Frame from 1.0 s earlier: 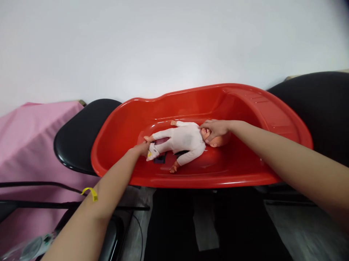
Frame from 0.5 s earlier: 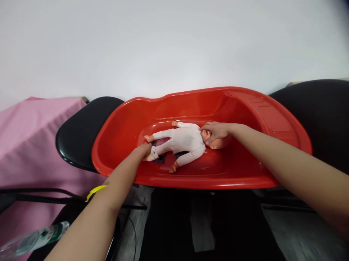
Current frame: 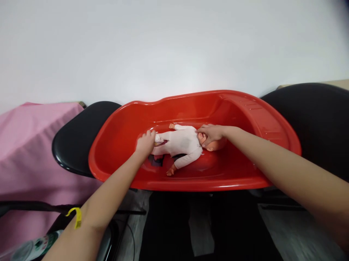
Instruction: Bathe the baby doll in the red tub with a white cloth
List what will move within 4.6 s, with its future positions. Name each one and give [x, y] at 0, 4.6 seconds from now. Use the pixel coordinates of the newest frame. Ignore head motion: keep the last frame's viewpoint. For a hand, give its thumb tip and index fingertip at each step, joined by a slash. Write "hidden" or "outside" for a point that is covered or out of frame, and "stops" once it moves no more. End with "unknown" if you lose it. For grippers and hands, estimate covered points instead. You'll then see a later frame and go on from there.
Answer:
baby doll in white: [184, 141] [180, 132]
left hand: [159, 141]/[158, 134] [176, 136]/[178, 130]

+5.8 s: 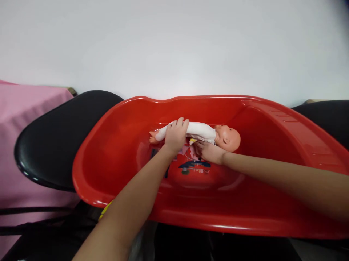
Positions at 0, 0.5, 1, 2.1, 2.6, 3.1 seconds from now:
baby doll in white: [197, 133] [196, 134] [197, 134] [194, 143] [197, 143] [197, 143]
white washcloth: [194, 147] [190, 150] [192, 147] [227, 180] [198, 153] [201, 155]
left hand: [185, 129]/[187, 121] [184, 129]/[187, 122] [184, 131]/[186, 126] [184, 152]/[186, 150] unknown
right hand: [202, 153]/[198, 152] [194, 164]/[194, 167] [199, 152]/[192, 150] [220, 167]/[216, 166] [202, 142]/[200, 143] [202, 139]/[194, 130]

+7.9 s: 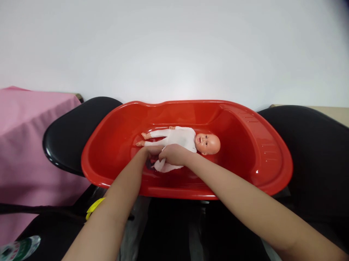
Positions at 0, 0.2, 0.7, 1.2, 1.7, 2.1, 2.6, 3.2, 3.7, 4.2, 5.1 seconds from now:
baby doll in white: [182, 141] [182, 141] [182, 141] [182, 141] [182, 141] [184, 141] [183, 142] [179, 146] stops
white washcloth: hidden [172, 156] [178, 143] [179, 146] [174, 139] [176, 143] [181, 146] [178, 139] [138, 145] [140, 149] [147, 153]

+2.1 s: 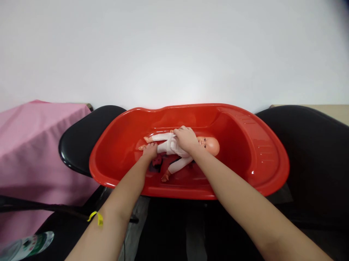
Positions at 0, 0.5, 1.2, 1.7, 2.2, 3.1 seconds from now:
baby doll in white: [185, 144] [184, 145] [178, 148] stops
white washcloth: [175, 146] [179, 149] [175, 142] [139, 148] [141, 152] [148, 155]
left hand: [160, 152]/[158, 146] [155, 159]/[154, 155] [143, 147]/[147, 149] unknown
right hand: [175, 136]/[174, 136] [177, 131]/[178, 132] [176, 117]/[177, 122] [134, 156]/[135, 158] [141, 155]/[138, 156] [138, 168]/[135, 166]

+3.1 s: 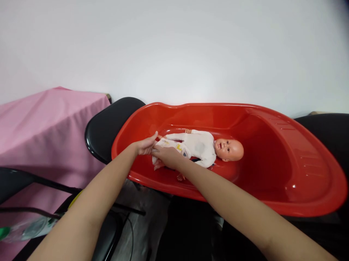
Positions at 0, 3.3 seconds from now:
white washcloth: [168, 150] [187, 154]
left hand: [159, 131]/[166, 150] [163, 157]/[163, 153]
right hand: [158, 162]/[154, 159] [185, 135]/[182, 136]

